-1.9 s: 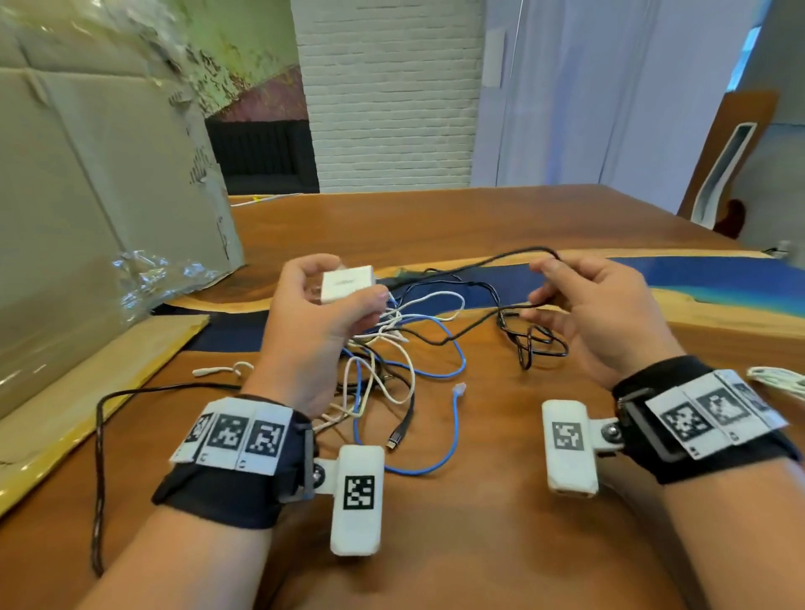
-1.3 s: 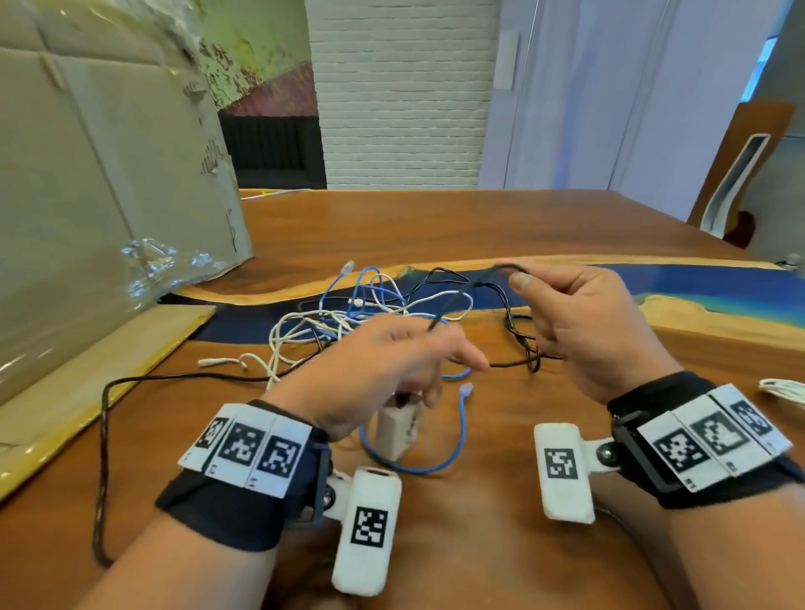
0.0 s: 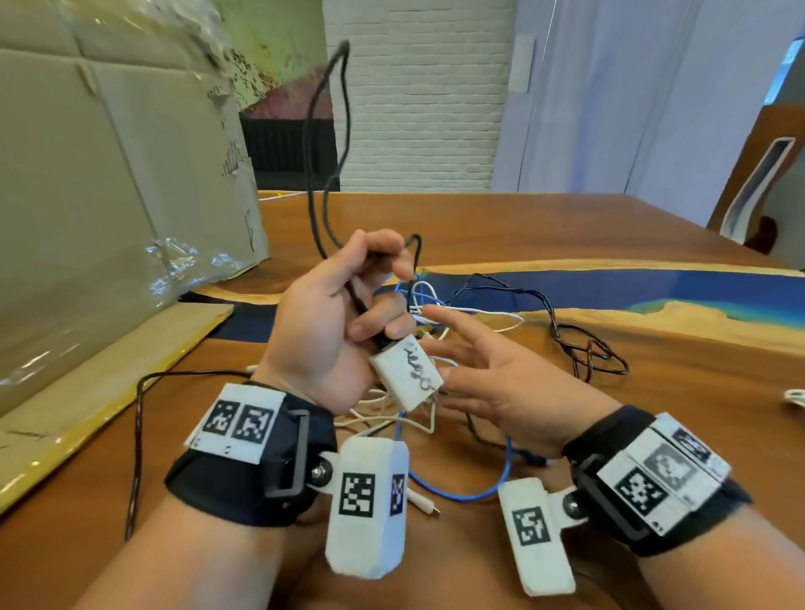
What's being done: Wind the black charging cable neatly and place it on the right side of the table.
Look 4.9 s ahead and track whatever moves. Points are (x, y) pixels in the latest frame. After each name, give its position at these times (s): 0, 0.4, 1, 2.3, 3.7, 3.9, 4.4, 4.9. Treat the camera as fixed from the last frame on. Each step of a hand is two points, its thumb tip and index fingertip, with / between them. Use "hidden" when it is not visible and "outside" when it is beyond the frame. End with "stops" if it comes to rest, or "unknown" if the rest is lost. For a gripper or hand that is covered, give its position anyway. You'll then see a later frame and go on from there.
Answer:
black charging cable with white adapter: (355, 296) (405, 271) (489, 278) (446, 292) (429, 329) (462, 341) (469, 332) (407, 350)
left hand: (366, 237)/(399, 247) (428, 288)/(470, 302) (444, 323)/(430, 283) (413, 273)/(439, 271) (386, 265)/(399, 297) (433, 284)/(467, 311) (375, 244)/(416, 236) (412, 284)/(422, 253)
right hand: (424, 376)/(420, 307) (462, 316)/(446, 333) (592, 231)/(575, 217) (532, 277)/(519, 266) (579, 295)/(562, 223) (467, 309)/(454, 270) (507, 306)/(494, 308) (430, 383)/(446, 410)

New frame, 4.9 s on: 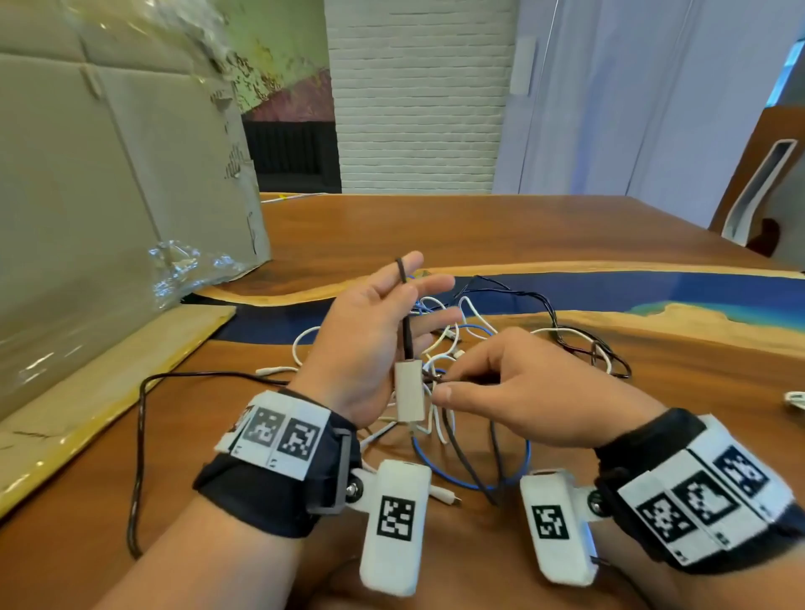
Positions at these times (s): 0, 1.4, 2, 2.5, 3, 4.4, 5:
black charging cable with white adapter: (407, 352) (451, 357) (397, 317) (431, 348) (400, 324) (442, 343) (450, 337)
left hand: (412, 287)/(423, 255) (458, 336)/(496, 358) (387, 272)/(410, 256) (447, 306)/(494, 354) (376, 259)/(412, 246) (448, 299)/(462, 346) (448, 292)/(435, 333)
right hand: (430, 385)/(446, 411) (496, 317)/(504, 338) (431, 392)/(431, 430) (505, 305)/(505, 328) (436, 369)/(411, 379) (466, 321)/(452, 314) (437, 365)/(448, 374)

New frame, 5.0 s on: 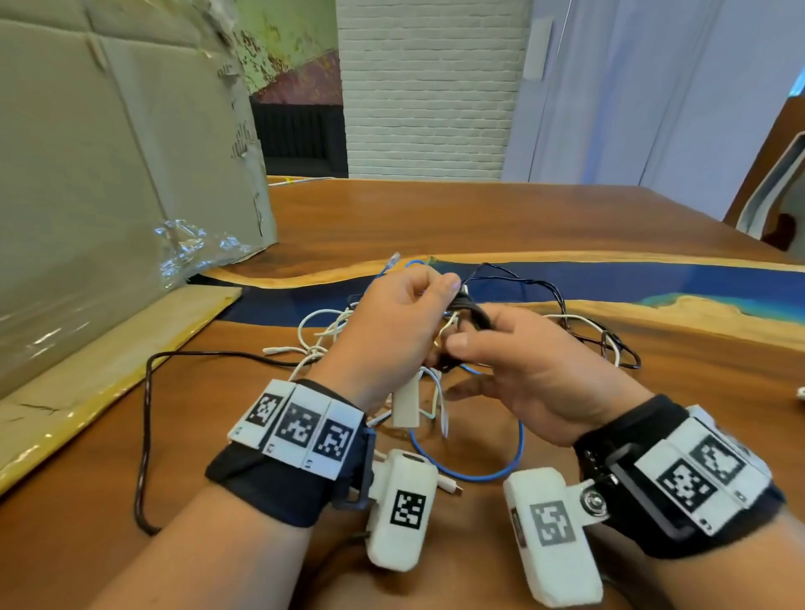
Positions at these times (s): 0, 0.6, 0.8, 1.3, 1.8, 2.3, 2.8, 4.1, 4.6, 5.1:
black charging cable with white adapter: (459, 321) (444, 323) (445, 326) (435, 324) (448, 316) (463, 316) (432, 303) (439, 301) (441, 325) (449, 315)
left hand: (458, 275)/(443, 317) (455, 269)/(453, 281) (446, 275)/(439, 303) (429, 262)/(419, 285) (446, 247)/(435, 288) (459, 265)/(451, 293) (414, 241)/(409, 275) (410, 232)/(416, 269) (427, 244)/(425, 258) (426, 248)/(427, 256)
right hand: (445, 349)/(456, 359) (470, 309)/(474, 295) (472, 319)/(476, 309) (501, 294)/(493, 288) (468, 326)/(437, 319) (455, 337)/(444, 289) (462, 318)/(470, 318) (451, 311)/(450, 305) (446, 326)/(432, 329) (447, 332)/(455, 323)

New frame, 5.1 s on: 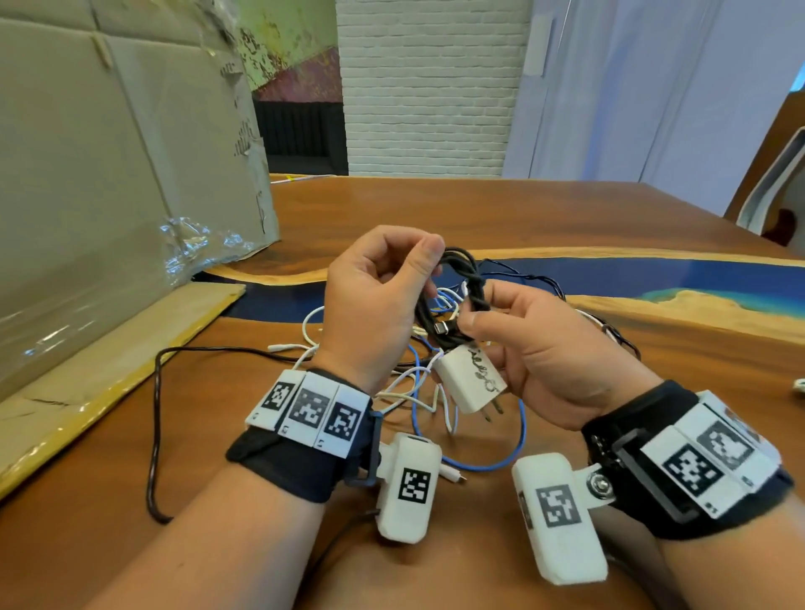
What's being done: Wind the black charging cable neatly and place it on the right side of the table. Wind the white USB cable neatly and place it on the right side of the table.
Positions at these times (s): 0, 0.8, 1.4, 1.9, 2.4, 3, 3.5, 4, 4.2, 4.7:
white USB cable: (440, 396) (440, 396) (440, 396) (440, 396) (440, 396) (440, 396) (452, 357) (431, 285) (473, 299) (497, 289)

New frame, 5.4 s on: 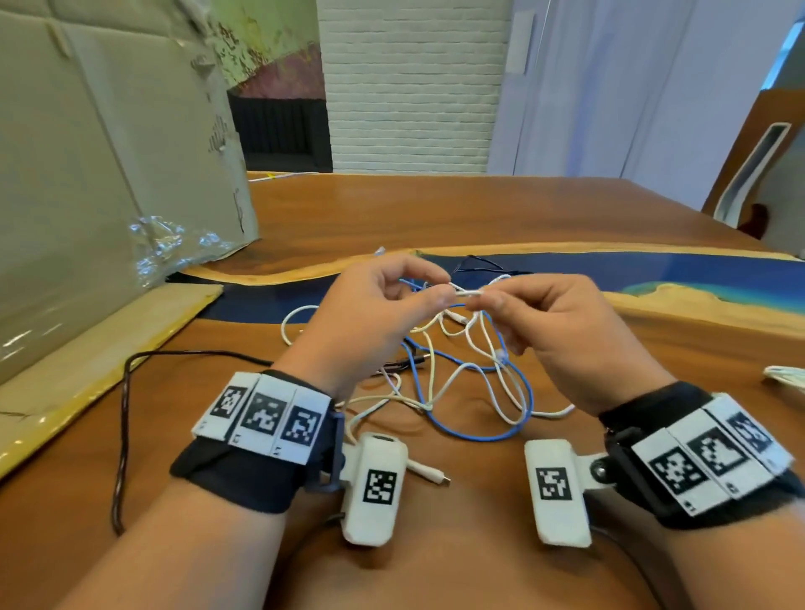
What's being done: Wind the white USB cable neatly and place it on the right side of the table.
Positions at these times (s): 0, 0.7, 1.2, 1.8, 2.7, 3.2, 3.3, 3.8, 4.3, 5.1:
white USB cable: (478, 321) (477, 302) (466, 299) (398, 325) (434, 303) (455, 340) (463, 329) (417, 294) (448, 335) (417, 296)
left hand: (449, 287)/(449, 295) (418, 308)/(453, 312) (404, 261)/(434, 281) (370, 241)/(395, 223) (409, 256)/(445, 243) (453, 319)/(483, 304) (444, 334)/(481, 334) (367, 227)/(404, 210) (447, 310)/(455, 346) (382, 232)/(423, 222)
right hand: (481, 293)/(467, 308) (517, 267)/(495, 268) (510, 286)/(488, 278) (421, 385)/(389, 384) (472, 324)/(441, 303) (471, 324)/(471, 335) (510, 286)/(507, 280) (467, 340)/(446, 343) (462, 355)/(458, 360) (456, 346)/(439, 356)

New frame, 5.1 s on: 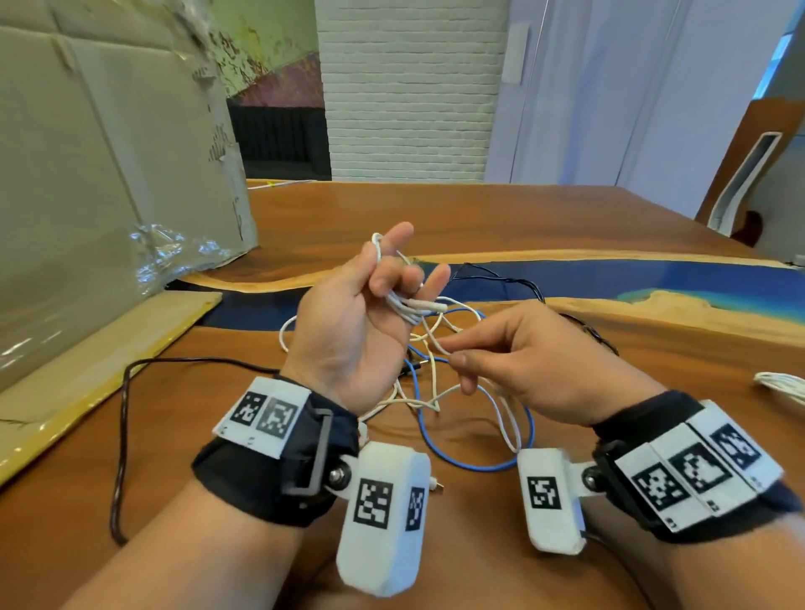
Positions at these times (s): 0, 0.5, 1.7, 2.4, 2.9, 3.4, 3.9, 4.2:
white USB cable: (413, 304) (446, 345) (446, 366) (445, 327) (443, 337) (441, 325) (450, 324) (440, 312)
left hand: (378, 243)/(418, 232) (450, 316)/(481, 338) (458, 331)/(449, 354) (429, 277)/(438, 290) (432, 287)/(440, 299) (433, 276)/(439, 292) (444, 288)/(448, 300) (428, 272)/(433, 286)
right hand: (451, 354)/(434, 364) (441, 393)/(447, 392) (485, 326)/(484, 334) (470, 309)/(438, 312) (477, 306)/(465, 303) (454, 331)/(442, 322) (449, 348)/(462, 255) (462, 315)/(470, 268)

